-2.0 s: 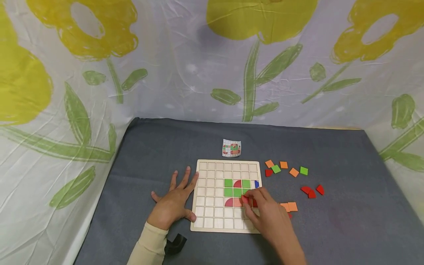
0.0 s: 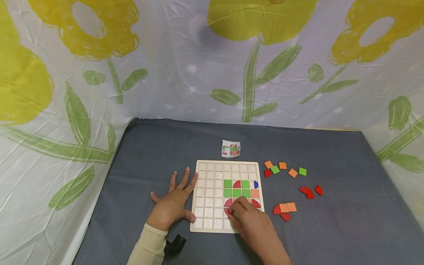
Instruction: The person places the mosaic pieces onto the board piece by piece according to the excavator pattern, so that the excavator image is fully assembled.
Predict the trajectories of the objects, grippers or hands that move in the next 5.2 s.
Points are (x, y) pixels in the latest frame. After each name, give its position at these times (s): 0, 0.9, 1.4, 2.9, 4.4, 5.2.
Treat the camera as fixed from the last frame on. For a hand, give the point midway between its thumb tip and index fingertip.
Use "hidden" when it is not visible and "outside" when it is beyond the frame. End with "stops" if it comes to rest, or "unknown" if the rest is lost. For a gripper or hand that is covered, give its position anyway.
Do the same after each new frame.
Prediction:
orange square tile: (284, 208) (284, 208) (283, 207) (281, 202) (238, 211) (236, 212)
right hand: (223, 215) (264, 202) (275, 205) (274, 203) (234, 214) (234, 212)

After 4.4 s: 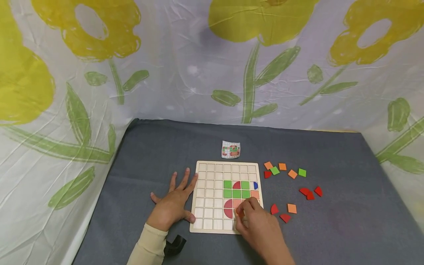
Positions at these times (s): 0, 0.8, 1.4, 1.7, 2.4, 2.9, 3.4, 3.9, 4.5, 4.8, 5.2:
orange square tile: (292, 208) (292, 208) (292, 208) (292, 208) (292, 208) (292, 208) (290, 207) (291, 207) (279, 205) (259, 209) (249, 214)
right hand: (234, 214) (233, 213) (232, 215) (233, 213) (248, 206) (274, 203) (282, 209) (281, 209) (271, 203) (251, 211) (242, 215)

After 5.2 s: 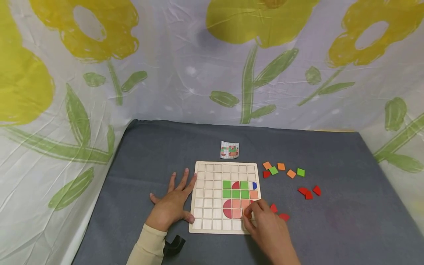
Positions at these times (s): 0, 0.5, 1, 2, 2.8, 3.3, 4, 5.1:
red quarter-circle tile: (285, 217) (285, 217) (285, 217) (282, 216) (273, 215) (261, 216) (257, 215) (254, 214)
right hand: (241, 215) (240, 216) (240, 215) (274, 213) (268, 216) (257, 217) (254, 215) (250, 215)

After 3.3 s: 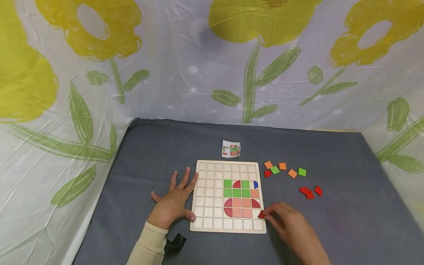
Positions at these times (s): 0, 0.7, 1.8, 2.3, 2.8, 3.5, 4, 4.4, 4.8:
right hand: (258, 216) (255, 215) (251, 214) (251, 213) (262, 198) (266, 178) (263, 175) (261, 177) (257, 173)

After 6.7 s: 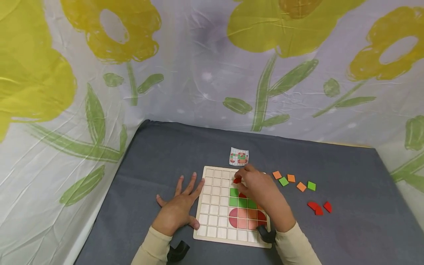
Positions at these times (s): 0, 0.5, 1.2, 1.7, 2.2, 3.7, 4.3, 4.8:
orange square tile: (277, 174) (277, 174) (277, 174) (277, 174) (277, 174) (273, 181) (257, 178) (245, 182)
right hand: (231, 183) (228, 183) (229, 186) (239, 179) (266, 173) (264, 181) (249, 180) (238, 184)

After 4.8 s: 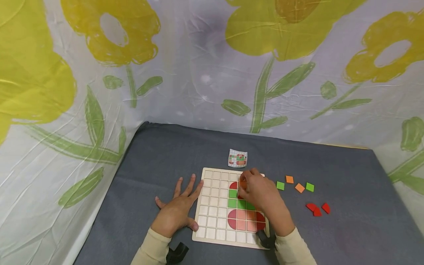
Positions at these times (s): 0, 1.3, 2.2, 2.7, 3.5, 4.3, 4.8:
red quarter-circle tile: (326, 208) (326, 208) (325, 207) (325, 207) (322, 204) (274, 181) (254, 184)
right hand: (237, 185) (245, 180) (306, 192) (321, 204) (315, 204) (267, 182) (247, 185)

